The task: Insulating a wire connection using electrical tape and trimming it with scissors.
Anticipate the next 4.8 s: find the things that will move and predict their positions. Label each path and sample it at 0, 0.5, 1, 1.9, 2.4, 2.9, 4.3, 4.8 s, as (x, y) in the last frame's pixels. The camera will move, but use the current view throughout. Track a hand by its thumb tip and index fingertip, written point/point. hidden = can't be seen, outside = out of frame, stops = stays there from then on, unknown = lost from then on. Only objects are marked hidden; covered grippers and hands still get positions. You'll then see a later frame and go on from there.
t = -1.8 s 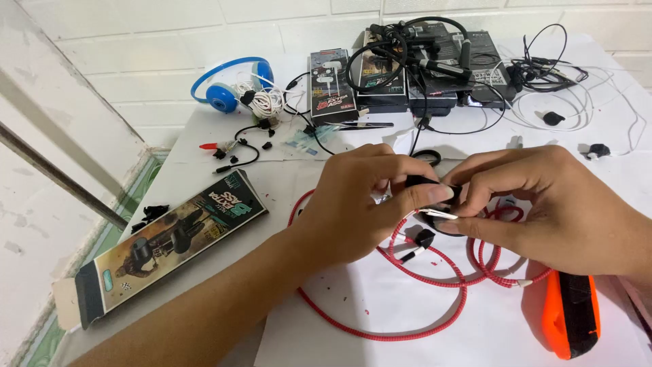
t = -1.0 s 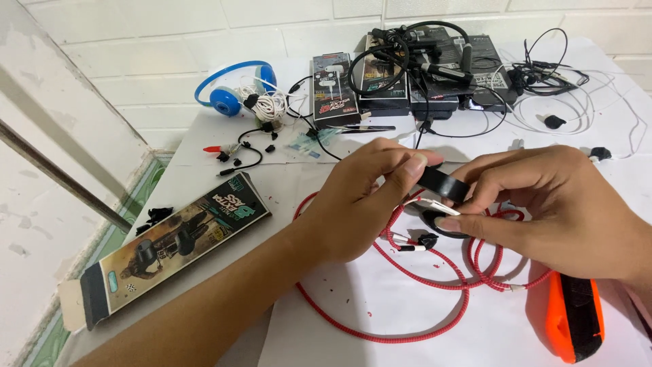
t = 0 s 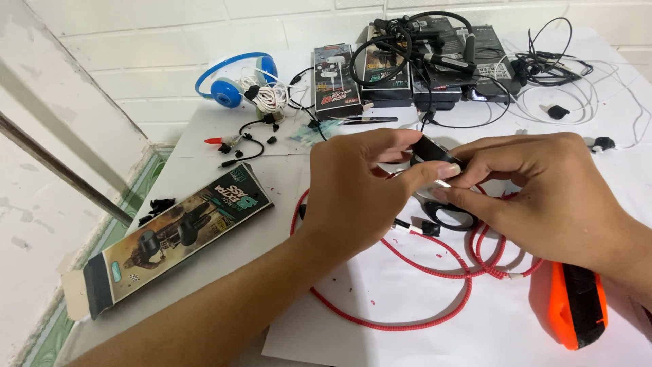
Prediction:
roll of black electrical tape: (434, 158) (435, 157) (432, 170) (436, 171) (439, 175) (437, 183) (441, 167) (442, 179)
left hand: (450, 167)/(419, 134) (451, 166)/(424, 134) (449, 168)/(424, 152) (459, 174)/(452, 155) (422, 162)/(452, 144) (444, 181)/(447, 169) (439, 172)/(434, 162) (435, 182)/(462, 161)
right hand: (446, 192)/(452, 194) (445, 191)/(452, 192) (442, 210)/(459, 215) (446, 207)/(454, 210) (449, 206)/(459, 204) (443, 222)/(446, 215) (446, 197)/(459, 197) (444, 210)/(448, 211)

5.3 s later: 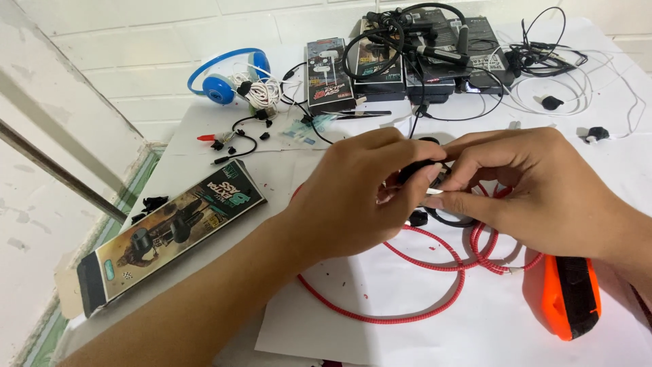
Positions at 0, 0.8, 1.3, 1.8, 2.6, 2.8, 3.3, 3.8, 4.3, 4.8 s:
roll of black electrical tape: (424, 173) (426, 173) (425, 176) (425, 176) (425, 175) (424, 176) (423, 180) (430, 189) (425, 186) (423, 191)
left hand: (432, 171)/(447, 158) (434, 175)/(431, 162) (432, 177)/(423, 170) (435, 176)/(419, 169) (437, 175)/(434, 161) (437, 172)/(434, 173) (431, 176)/(436, 172) (430, 157)/(426, 169) (429, 166)/(422, 176) (421, 164)/(401, 179)
right hand: (438, 200)/(442, 205) (441, 205)/(444, 197) (437, 207)/(437, 204) (439, 205)/(439, 198) (437, 202)/(437, 202) (434, 203)/(435, 208) (437, 205)/(434, 203) (437, 208)/(439, 203) (438, 208)/(438, 202) (435, 212)/(429, 201)

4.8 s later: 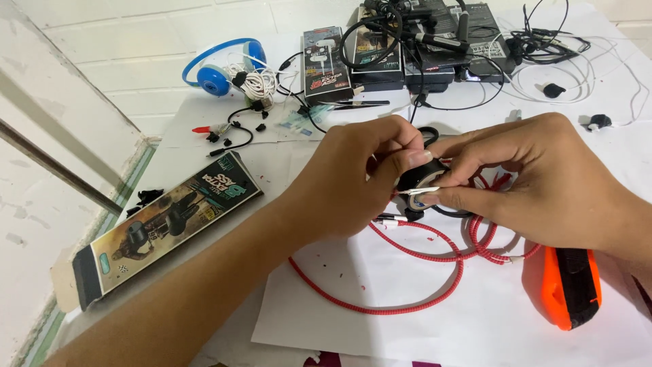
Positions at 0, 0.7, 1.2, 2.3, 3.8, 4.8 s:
roll of black electrical tape: (423, 181) (433, 169) (431, 170) (428, 173) (435, 168) (419, 187)
left hand: (421, 154)/(401, 169) (437, 165)/(437, 151) (436, 165)/(429, 160) (430, 163)/(441, 166) (442, 160)/(450, 143) (421, 159)/(407, 176)
right hand: (435, 202)/(430, 192) (444, 190)/(453, 186) (445, 193)/(444, 186) (442, 196)/(440, 188) (446, 189)/(449, 186) (433, 210)/(427, 195)

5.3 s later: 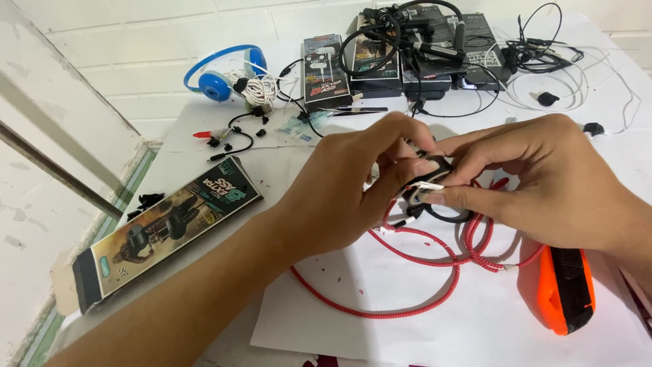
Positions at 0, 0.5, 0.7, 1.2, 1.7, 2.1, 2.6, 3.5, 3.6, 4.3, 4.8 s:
left hand: (424, 163)/(427, 155) (427, 169)/(428, 170) (424, 169)/(416, 180) (413, 167)/(407, 184) (407, 175)/(406, 179) (390, 197)/(406, 171) (429, 168)/(431, 160) (414, 166)/(416, 173) (409, 158)/(415, 168) (424, 169)/(427, 168) (406, 157)/(414, 170)
right hand: (435, 200)/(438, 192) (441, 207)/(441, 200) (436, 213)/(435, 204) (434, 215)/(429, 208) (431, 216)/(432, 208) (438, 209)/(436, 202) (438, 207)/(440, 198) (437, 208)/(433, 202) (438, 206)/(435, 200) (433, 211)/(435, 202) (433, 209)/(434, 200)

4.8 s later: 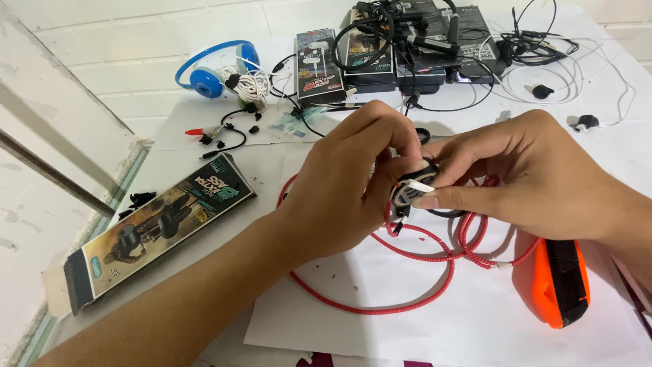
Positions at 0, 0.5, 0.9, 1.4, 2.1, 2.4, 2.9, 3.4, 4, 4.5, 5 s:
roll of black electrical tape: (414, 181) (419, 181) (416, 192) (417, 194) (420, 187) (419, 194) (417, 194) (412, 199) (383, 149) (405, 202) (417, 205)
left hand: (399, 153)/(407, 166) (429, 151)/(428, 119) (428, 171)/(428, 168) (420, 168)/(419, 172) (430, 149)/(427, 127) (431, 167)/(438, 166) (433, 160)/(431, 167) (430, 167)/(438, 161) (385, 116)/(397, 114) (410, 162)/(427, 160) (417, 173)/(435, 162)
right hand: (427, 205)/(428, 196) (431, 200)/(429, 194) (432, 212)/(431, 204) (429, 214)/(434, 212) (433, 206)/(434, 201) (437, 213)/(443, 208) (434, 214)/(440, 210) (436, 219)/(438, 216) (434, 200)/(444, 206) (445, 169)/(454, 178) (441, 174)/(447, 184)

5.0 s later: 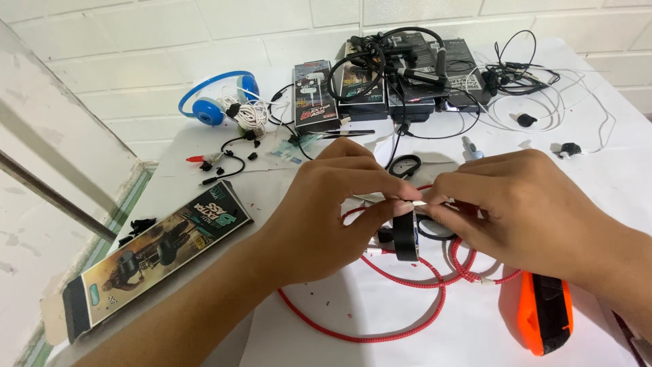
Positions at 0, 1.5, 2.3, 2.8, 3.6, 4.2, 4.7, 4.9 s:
roll of black electrical tape: (405, 236) (404, 222) (399, 214) (405, 232) (428, 190) (428, 175) stops
left hand: (405, 205)/(421, 194) (404, 184)/(405, 189) (391, 183)/(388, 189) (407, 201)/(406, 209) (436, 208)/(418, 215) (414, 197)/(418, 164) (422, 215)/(404, 195) (421, 215)/(403, 212)
right hand: (428, 204)/(435, 213) (430, 200)/(431, 199) (423, 207)/(407, 182) (440, 227)/(388, 187) (439, 189)/(428, 188) (458, 169)/(436, 152) (466, 166)/(438, 148) (457, 158)/(435, 148)

